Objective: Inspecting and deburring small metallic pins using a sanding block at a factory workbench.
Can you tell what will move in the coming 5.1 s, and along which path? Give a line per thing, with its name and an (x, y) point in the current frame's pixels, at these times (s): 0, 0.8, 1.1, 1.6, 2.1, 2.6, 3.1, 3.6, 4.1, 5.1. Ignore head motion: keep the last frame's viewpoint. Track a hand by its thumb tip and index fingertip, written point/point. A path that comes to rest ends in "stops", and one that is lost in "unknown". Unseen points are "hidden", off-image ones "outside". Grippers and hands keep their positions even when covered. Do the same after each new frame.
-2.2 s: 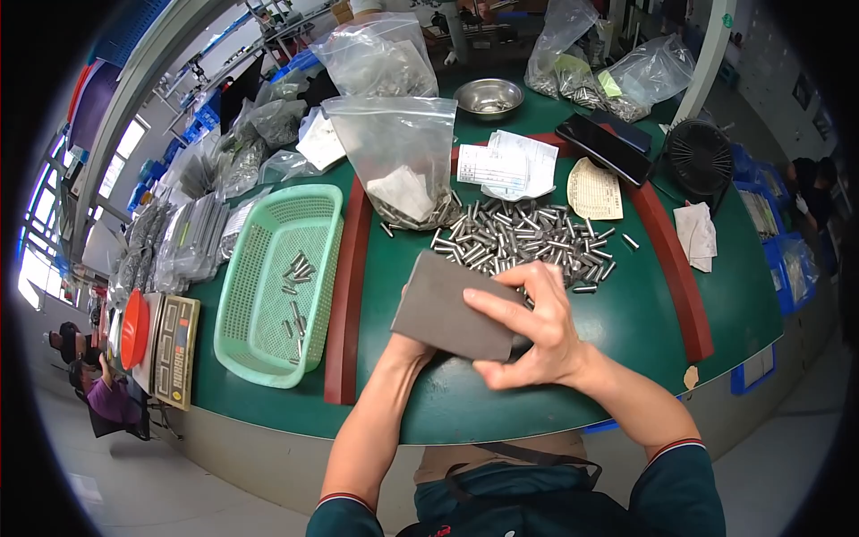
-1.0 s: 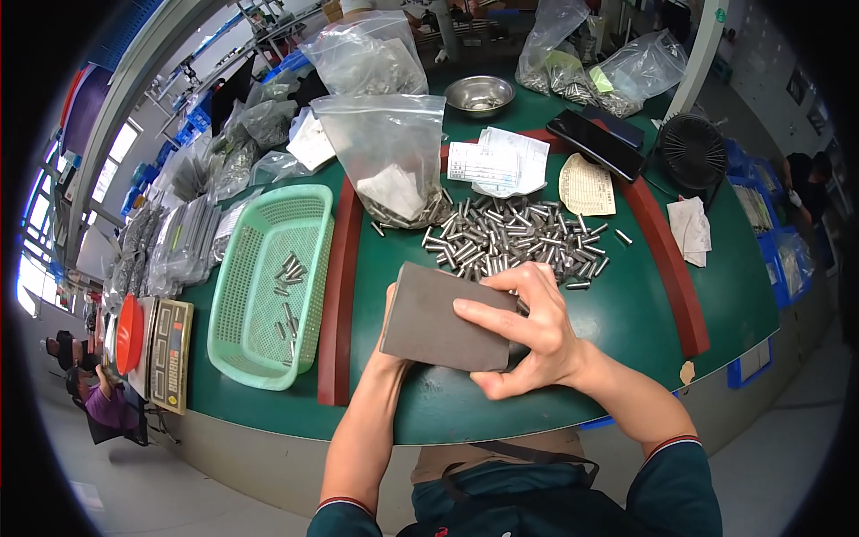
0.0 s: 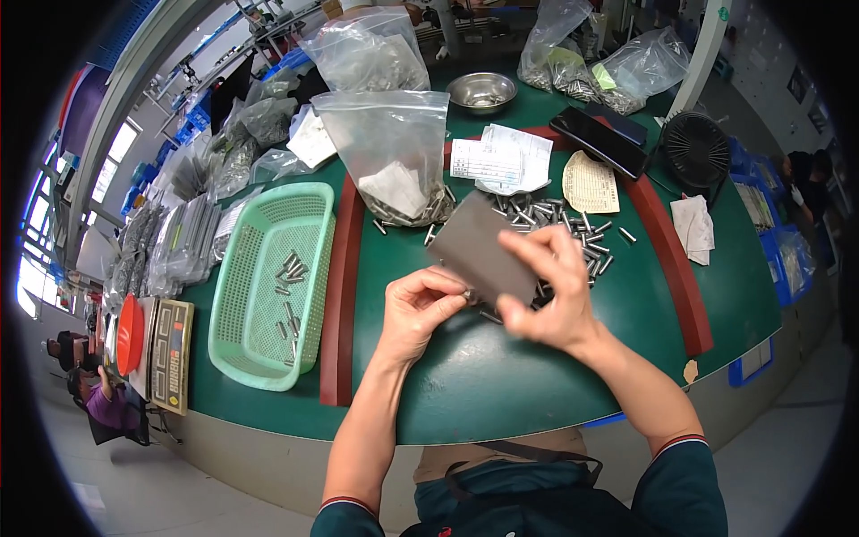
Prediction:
gray sanding block: (489, 252) (515, 232) (515, 231) (515, 232) (518, 235) (520, 229) (536, 223) (548, 218) (541, 219) (538, 224)
small metal pin: (470, 295) (447, 280) (439, 273) (444, 268) (452, 251) (464, 252) (469, 247) (493, 265) (478, 248) hidden
left hand: (461, 299)/(456, 285) (438, 286)/(442, 265) (431, 276)/(436, 270) (438, 272)/(440, 269) (447, 263)/(451, 248) (457, 262)/(462, 251) (463, 260)/(467, 249) (483, 278)/(490, 264) (473, 258)/(479, 249) (469, 257)/(475, 248)
right hand: (504, 306)/(507, 240) (517, 283)/(528, 221) (519, 285)/(529, 221) (520, 288)/(528, 223) (537, 282)/(532, 220) (536, 277)/(536, 215) (538, 270)/(552, 211) (547, 270)/(567, 212) (543, 271)/(563, 211) (545, 272)/(554, 215)

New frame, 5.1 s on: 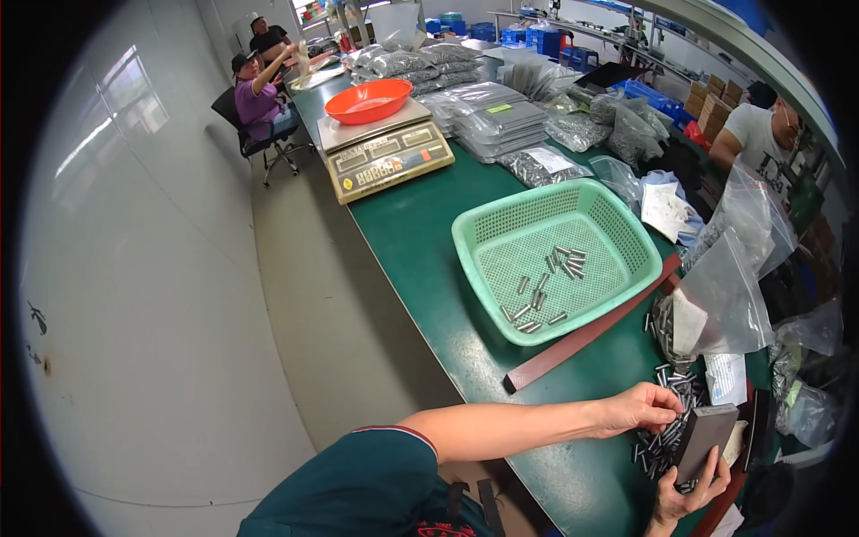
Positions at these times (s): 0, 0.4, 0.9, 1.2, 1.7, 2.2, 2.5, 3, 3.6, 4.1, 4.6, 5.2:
gray sanding block: (705, 443) (698, 444) (707, 441) (705, 441) (709, 439) (700, 438) (709, 440) (674, 436) (710, 434) (712, 430) (668, 436) (658, 448)
left hand: (671, 418)/(676, 416) (669, 423)/(674, 421) (662, 447)/(670, 443) (660, 452)/(666, 450) (657, 454)/(664, 452) (659, 455)/(666, 454) (659, 454)/(665, 453) (649, 444)/(657, 442) (657, 427)/(662, 427) (652, 439)/(656, 439) (635, 402)/(637, 395) (647, 427)/(652, 430)
right hand: (675, 468)/(715, 449) (668, 470)/(711, 449) (666, 468)/(710, 448) (666, 472)/(709, 450) (673, 469)/(713, 450) (671, 466)/(711, 445) (677, 472)/(715, 451) (648, 466)/(694, 443) (680, 460)/(722, 440) (681, 453)/(725, 437) (633, 462)/(684, 438) (634, 474)/(682, 447)

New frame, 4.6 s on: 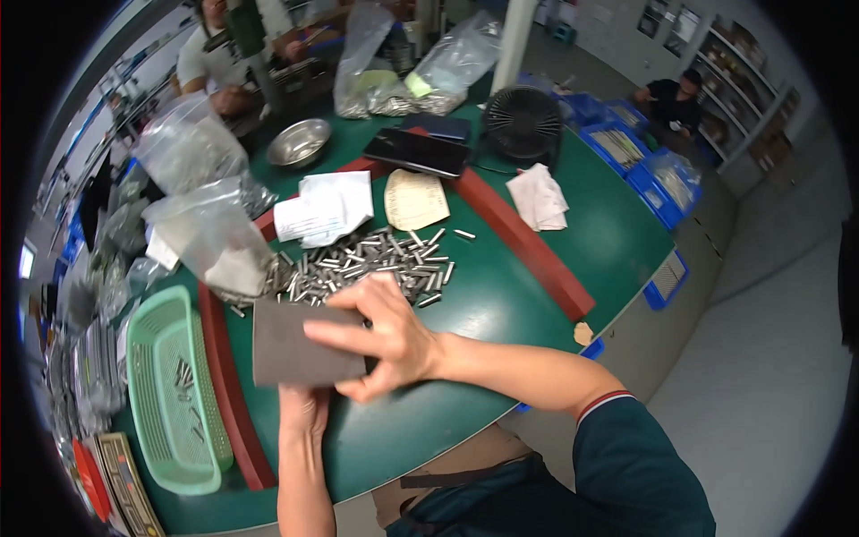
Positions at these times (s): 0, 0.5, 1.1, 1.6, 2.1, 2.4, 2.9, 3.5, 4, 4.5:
gray sanding block: (309, 344) (323, 356) (334, 342) (341, 317) (352, 259) (340, 273) (343, 263) (332, 273) (303, 370) (336, 268)
small metal pin: hidden hidden hidden hidden (349, 339) (353, 332) (314, 329) (324, 344) (319, 344) (313, 345)
left hand: (297, 346)/(300, 332) (313, 350)/(329, 331) (342, 333)/(351, 325) (340, 327)/(351, 318) (338, 344)/(353, 343) (340, 337)/(356, 337) (300, 335)/(318, 331) (306, 343)/(330, 351) (316, 356)/(322, 338) (298, 340)/(323, 351)
right hand: (342, 382)/(308, 328) (359, 381)/(323, 329) (379, 386)/(344, 328) (379, 379)/(358, 298) (378, 302)/(362, 243) (371, 315)/(348, 260) (370, 307)/(357, 244) (363, 315)/(345, 258) (350, 400)/(306, 354) (366, 308)/(350, 250)

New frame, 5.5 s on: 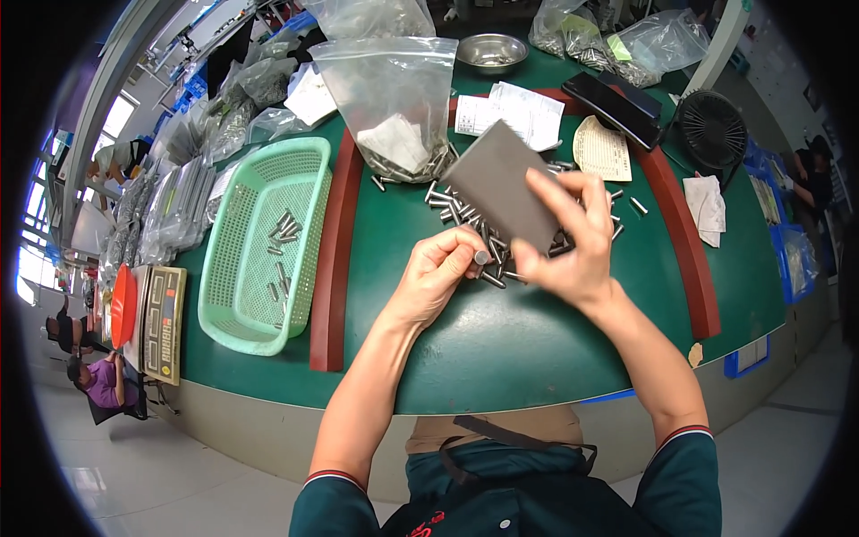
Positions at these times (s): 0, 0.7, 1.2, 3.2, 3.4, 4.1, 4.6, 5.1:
gray sanding block: (506, 188) (507, 196) (468, 245) (515, 185) (463, 238) (522, 188) (455, 272) (510, 205)
small metal pin: (481, 258) (478, 254) hidden (473, 256) (469, 253) (456, 242) (449, 243) (442, 244)
left hand: (466, 247)/(480, 253) (460, 244)/(479, 254) (465, 238)/(473, 232) (459, 247)/(465, 231) (457, 249)/(466, 235) (440, 249)/(441, 229) (448, 238)/(452, 219) (433, 253)/(421, 237)
right hand: (518, 243)/(532, 176) (519, 260)/(532, 186) (486, 302)/(487, 234) (508, 264)/(520, 196) (486, 287)/(488, 215) (529, 226)/(538, 175) (495, 305)/(486, 236) (515, 251)/(524, 193)

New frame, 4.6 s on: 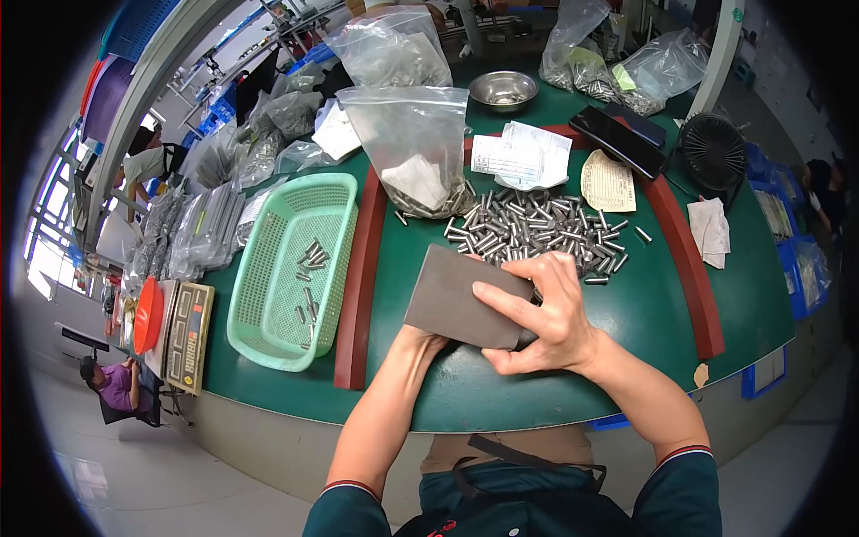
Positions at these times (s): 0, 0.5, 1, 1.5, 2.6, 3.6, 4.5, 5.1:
gray sanding block: (468, 299) (519, 239) (520, 232) (517, 234) (532, 223) (530, 222) (531, 220) (543, 206)
small metal pin: (464, 273) (458, 274) (441, 258) (445, 254) (474, 276) (455, 276) (473, 273) (496, 284)
left hand: (464, 270)/(468, 252) (450, 283)/(439, 268) (425, 262)/(432, 250) (426, 259)/(437, 254) (462, 269)/(468, 279) (443, 267)/(452, 285) (456, 264)/(466, 277) (498, 292)/(494, 280)
right hand: (505, 329)/(495, 267) (523, 280)/(531, 228) (527, 274)/(536, 219) (527, 278)/(534, 221) (533, 271)/(542, 212) (534, 275)/(547, 215) (533, 272)/(547, 211) (546, 258)/(563, 199)

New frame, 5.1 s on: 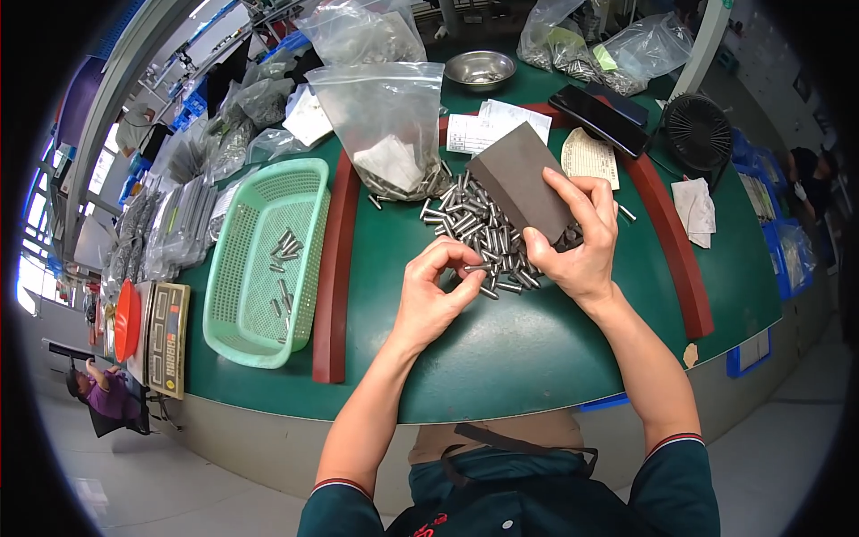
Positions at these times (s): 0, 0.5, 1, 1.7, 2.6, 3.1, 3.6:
left hand: (478, 275)/(474, 263) (475, 270)/(474, 255) (473, 266)/(475, 235) (477, 273)/(467, 222) (478, 270)/(463, 224) (478, 271)/(466, 229) (469, 268)/(471, 242)

